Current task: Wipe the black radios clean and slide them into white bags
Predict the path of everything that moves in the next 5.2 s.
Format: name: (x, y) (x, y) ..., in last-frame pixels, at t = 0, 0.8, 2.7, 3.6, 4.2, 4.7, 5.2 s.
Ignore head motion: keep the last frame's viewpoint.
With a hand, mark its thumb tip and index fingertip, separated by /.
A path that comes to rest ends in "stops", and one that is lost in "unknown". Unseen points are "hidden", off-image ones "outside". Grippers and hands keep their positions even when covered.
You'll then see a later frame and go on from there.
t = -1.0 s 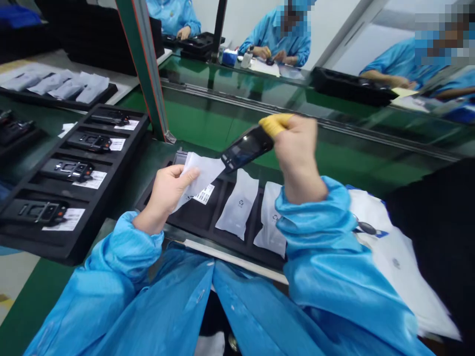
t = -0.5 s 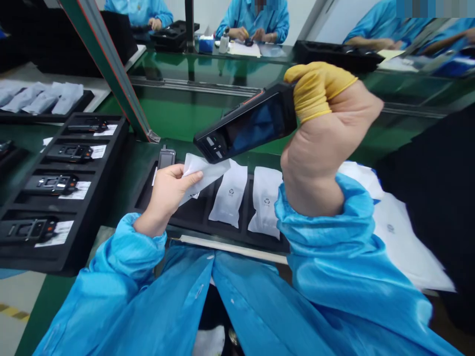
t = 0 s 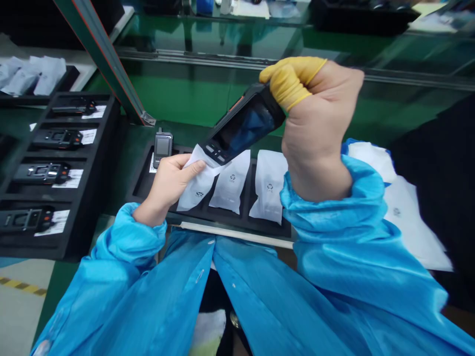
white bag: hidden hidden (398, 206) (317, 193) (215, 176) (150, 201) (146, 196)
left hand: (211, 162)/(203, 168) (207, 152)/(207, 163) (224, 159)/(237, 127) (234, 158)/(225, 148) (227, 153)/(229, 148) (148, 168)/(151, 179) (151, 178)/(147, 175)
right hand: (266, 72)/(261, 76) (250, 69)/(244, 79) (399, 199)/(408, 202) unknown

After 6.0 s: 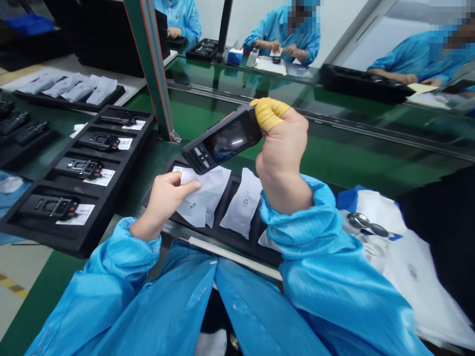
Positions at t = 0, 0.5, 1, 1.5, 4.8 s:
black radio: (223, 139) (229, 152) (221, 162) hidden hidden
white bag: (193, 198) (197, 199) (204, 192) (201, 169) hidden
left hand: (202, 183)/(189, 189) (205, 179)/(193, 190) (213, 173)/(206, 179) (193, 147)/(201, 151) outside
right hand: (250, 99)/(253, 100) (242, 116)/(244, 117) (217, 132)/(217, 132) (211, 146)/(215, 138) unknown

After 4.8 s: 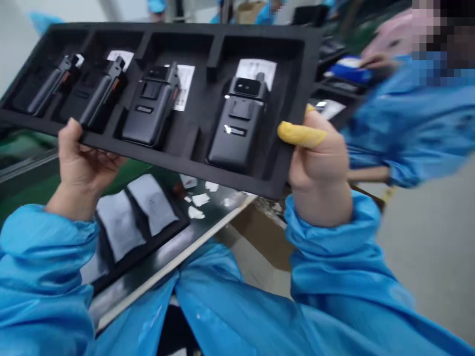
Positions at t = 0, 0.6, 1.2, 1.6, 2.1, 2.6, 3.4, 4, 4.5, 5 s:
black foam tray: (167, 104) (148, 160) stops
black radio: (52, 87) (71, 165) (87, 170) stops
black radio: (100, 94) (119, 161) (131, 168) stops
black radio: (151, 107) (163, 159) (171, 165) (172, 162) (175, 157) (182, 151) (173, 168) (154, 147) (168, 137) (176, 138)
black radio: (237, 124) (211, 158) (214, 164) (213, 164) (207, 159) (205, 160) (216, 160) (218, 158) (216, 139) (213, 138)
left hand: (86, 104)/(114, 126) (130, 179)/(132, 182) (147, 186)/(146, 208) (182, 173)/(161, 150) (181, 174)/(160, 139) (192, 165)/(166, 145) (170, 178)/(162, 151) (153, 156)/(160, 140) (175, 152)/(173, 132) (178, 133)/(178, 133)
right hand: (272, 122)/(280, 100) (220, 150)/(222, 136) (227, 162)/(233, 145) (213, 173)/(224, 168) (201, 175)/(211, 159) (199, 178)/(208, 162) (211, 174)/(224, 160) (219, 158)/(205, 156) (218, 143)/(223, 134) (214, 142)/(217, 131)

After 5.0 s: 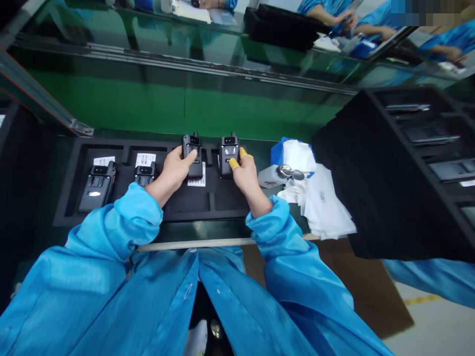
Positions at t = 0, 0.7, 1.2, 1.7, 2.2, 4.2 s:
black radio: (97, 188) (103, 181) (79, 177) (84, 185) (92, 193) (67, 156)
black radio: (144, 176) (144, 176) (134, 187) (124, 187) (140, 180) hidden
left hand: (196, 152)/(195, 151) (116, 191)/(86, 163) (87, 182)/(64, 164) (96, 196)/(92, 177) (112, 204)/(72, 178) (78, 154)/(77, 147)
right hand: (231, 161)/(234, 148) (151, 198)/(163, 183) (132, 201)/(136, 173) (108, 208)/(137, 161) (137, 199)/(143, 177) unknown

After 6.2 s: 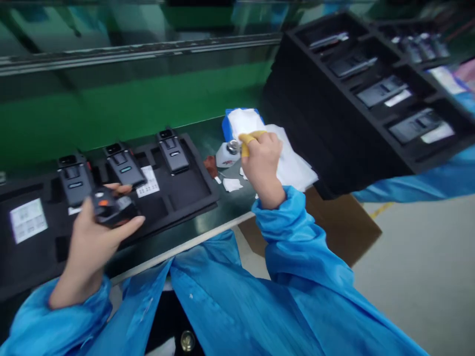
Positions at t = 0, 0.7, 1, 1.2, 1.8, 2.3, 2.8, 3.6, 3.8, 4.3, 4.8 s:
black radio: (114, 208) (136, 222) (139, 223) (141, 221) (137, 223) (136, 225) (140, 223) (92, 219) (19, 198) (16, 204) (16, 204)
black radio: (76, 180) (76, 180) (76, 180) (76, 180) (76, 180) (76, 180) (76, 180) (76, 180) (76, 180) (81, 176) (70, 201)
small white wipe: (239, 145) (155, 193) (132, 218) (135, 211) (122, 214) (124, 216) (149, 209) (164, 196) (169, 195) (170, 197) (153, 187)
left hand: (148, 214)/(127, 189) (146, 230)/(139, 201) (147, 231)/(141, 203) (147, 230)/(142, 200) (146, 230)/(140, 201) (146, 231)/(141, 202) (145, 231)/(145, 206) (112, 226)/(94, 196) (47, 192)/(19, 190) (100, 181)/(56, 160) (90, 217)/(74, 183)
right hand: (248, 146)/(241, 142) (172, 193)/(152, 196) (149, 213)/(136, 224) (149, 209)/(140, 216) (141, 211)/(142, 220) (142, 209)/(132, 219) (164, 199)/(148, 211) (178, 200)/(165, 204) (181, 199)/(176, 205) (181, 200)/(171, 204) (162, 191)/(148, 192)

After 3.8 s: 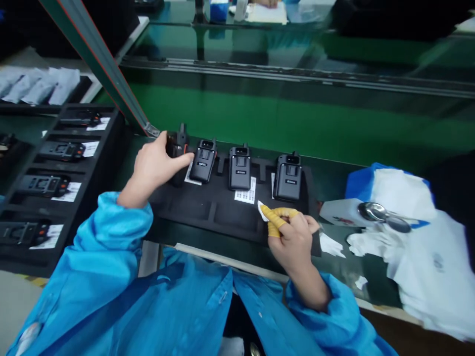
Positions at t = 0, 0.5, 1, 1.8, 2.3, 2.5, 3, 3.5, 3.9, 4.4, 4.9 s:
black radio: (177, 153) (167, 154) stops
black radio: (203, 161) (209, 156) (205, 174) (214, 204) (213, 205) (212, 204) (212, 205) (208, 169) (204, 163) (201, 162) (201, 162)
black radio: (240, 168) (240, 168) (240, 168) (240, 168) (240, 168) (240, 168) (240, 168) (240, 168) (240, 168) (251, 164) (242, 209)
small white wipe: (263, 211) (262, 213) (266, 199) (221, 197) (213, 200) (232, 190) (225, 193) (265, 206) (261, 209) (263, 211) (264, 201)
left hand: (192, 158)/(176, 147) (216, 166)/(200, 136) (206, 192)/(211, 161) (208, 213)/(224, 192) (207, 214)/(224, 193) (206, 213)/(223, 192) (208, 214)/(223, 192) (217, 183)/(207, 151) (225, 160)/(216, 134) (249, 183)/(243, 137) (232, 224)/(248, 195)
right hand: (275, 223)/(265, 224) (272, 224)/(259, 219) (273, 207)/(260, 200) (241, 202)/(214, 197) (235, 207)/(212, 205) (247, 200)/(224, 191) (238, 205)/(227, 212) (274, 221)/(263, 217) (272, 224)/(258, 215) (271, 224)/(258, 219) (276, 209)/(259, 196)

